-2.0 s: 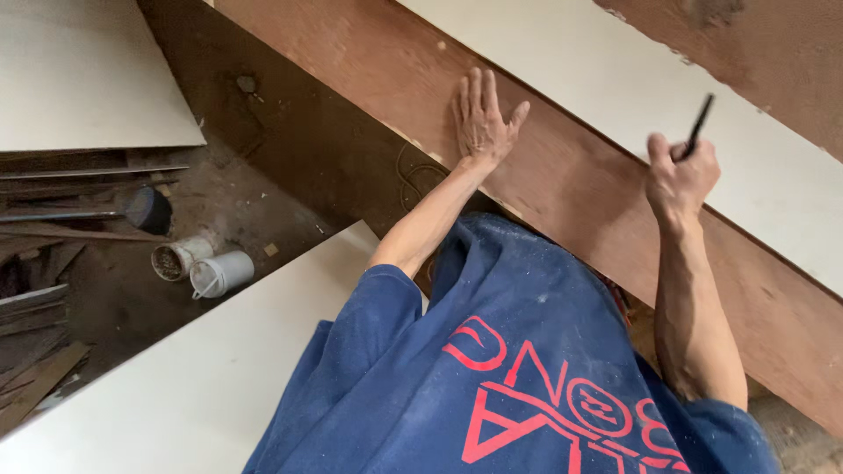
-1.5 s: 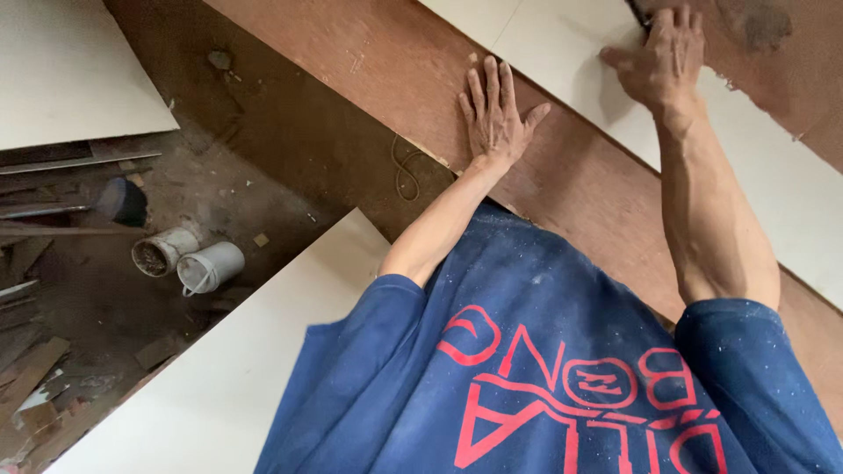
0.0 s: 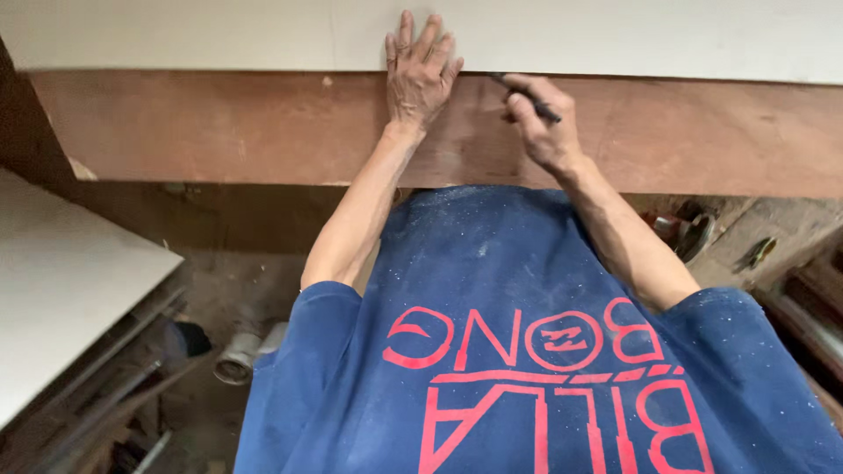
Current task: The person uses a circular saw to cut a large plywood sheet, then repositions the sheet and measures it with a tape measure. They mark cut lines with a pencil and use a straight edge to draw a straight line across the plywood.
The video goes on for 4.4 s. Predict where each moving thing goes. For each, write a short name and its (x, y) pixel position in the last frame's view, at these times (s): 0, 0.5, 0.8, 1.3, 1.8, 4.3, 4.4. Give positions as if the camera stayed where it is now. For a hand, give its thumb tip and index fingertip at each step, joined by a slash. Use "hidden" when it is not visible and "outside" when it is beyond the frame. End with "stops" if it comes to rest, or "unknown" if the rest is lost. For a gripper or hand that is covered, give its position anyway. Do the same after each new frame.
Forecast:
long white laminated plywood strip: (487, 33) (515, 22) (543, 11) outside outside outside outside
black pen-like marking tool: (529, 100) (575, 97) (581, 103) (705, 102) outside hidden hidden
left hand: (460, 59)/(445, 30) (491, 59)/(479, 2) (523, 55)/outside (607, 54)/outside (786, 57)/(820, 2) outside outside
right hand: (514, 93)/(506, 78) (572, 86)/(561, 76) (586, 88)/(577, 85) (718, 86)/(704, 85) outside unknown

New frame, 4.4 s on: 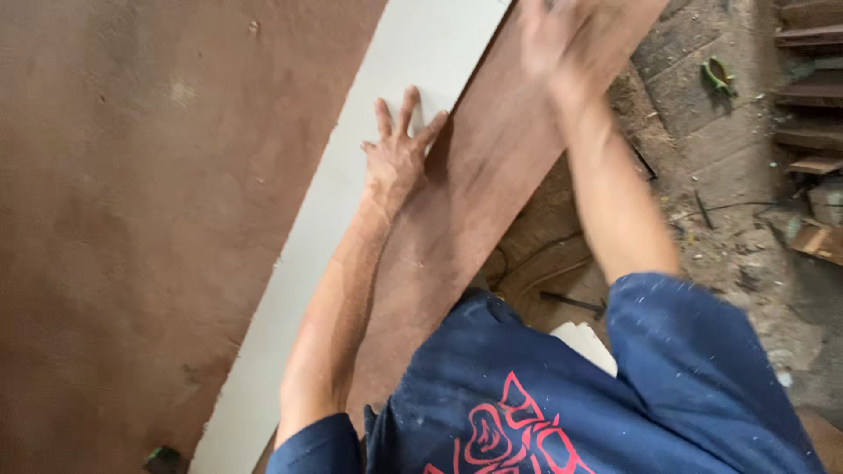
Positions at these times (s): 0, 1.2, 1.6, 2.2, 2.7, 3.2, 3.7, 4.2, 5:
long white laminated plywood strip: (356, 165) (284, 351) (255, 413) (259, 407) (248, 417) outside outside outside outside
black pen-like marking tool: hidden (358, 329) (308, 409) (294, 429) (296, 417) outside outside outside outside
left hand: (415, 162)/(442, 114) (316, 334)/(267, 338) (289, 392)/(245, 405) (278, 409)/(241, 428) (257, 437)/(249, 434) outside unknown

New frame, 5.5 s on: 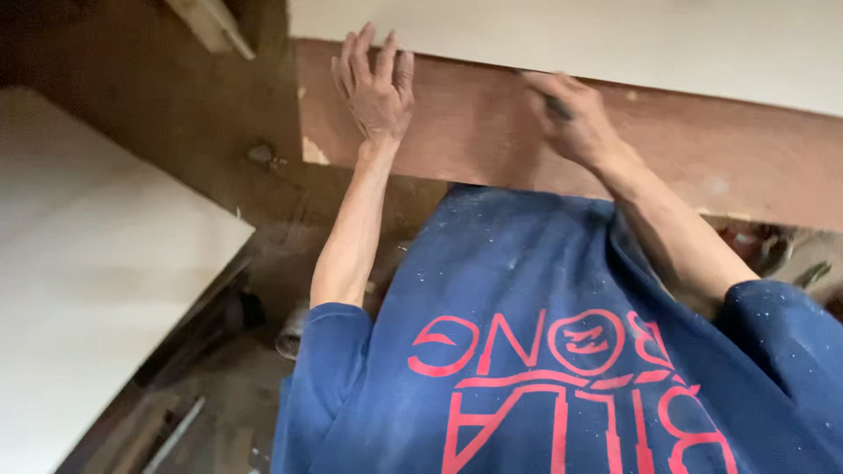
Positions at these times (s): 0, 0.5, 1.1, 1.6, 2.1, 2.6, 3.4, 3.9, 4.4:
long white laminated plywood strip: (619, 39) (719, 40) outside outside outside outside (754, 53) (497, 72) outside
black pen-like marking tool: (553, 103) (571, 114) (822, 132) outside outside outside outside (704, 89) (247, 127)
left hand: (406, 57)/(394, 37) (534, 72)/(534, 43) (664, 98)/(694, 44) (746, 115)/(814, 50) (742, 86)/outside (800, 76)/outside (659, 157)/(719, 60) (461, 189)/(369, 154) (309, 179)/(224, 172)
right hand: (538, 98)/(528, 80) (587, 102)/(588, 82) (842, 115)/(809, 125) outside outside outside outside outside (146, 116)/(203, 99)

